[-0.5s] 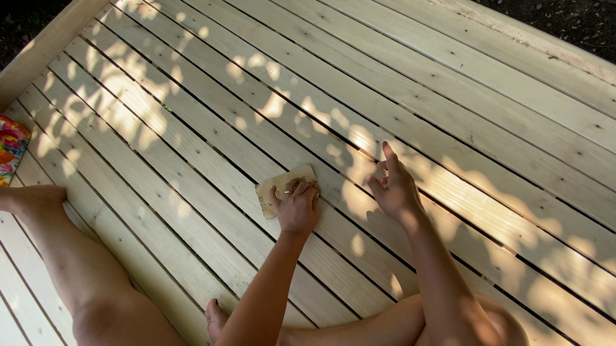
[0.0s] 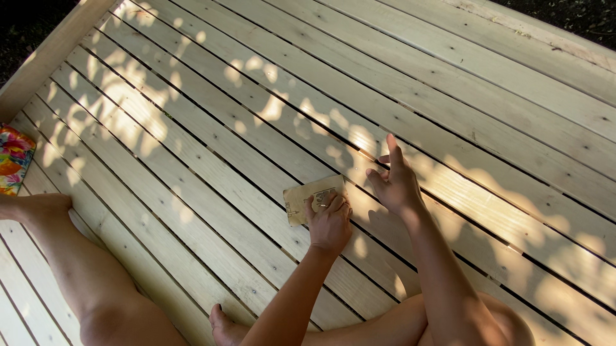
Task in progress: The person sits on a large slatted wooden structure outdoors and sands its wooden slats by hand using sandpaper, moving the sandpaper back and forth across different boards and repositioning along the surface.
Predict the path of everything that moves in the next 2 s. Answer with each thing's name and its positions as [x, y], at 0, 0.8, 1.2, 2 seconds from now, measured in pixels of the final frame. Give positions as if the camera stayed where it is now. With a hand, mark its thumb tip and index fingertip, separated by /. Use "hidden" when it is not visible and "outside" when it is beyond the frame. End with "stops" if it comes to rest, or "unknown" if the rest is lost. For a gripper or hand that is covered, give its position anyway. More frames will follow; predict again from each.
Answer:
tan sandpaper sheet: [314, 199] [317, 166] [343, 199] [369, 207]
left hand: [338, 203]/[339, 201] [307, 169]/[317, 171] [317, 181]/[323, 178] [327, 210]/[316, 188]
right hand: [368, 173]/[391, 136] [367, 173]/[378, 143] [345, 197]/[340, 180] [352, 229]/[343, 203]

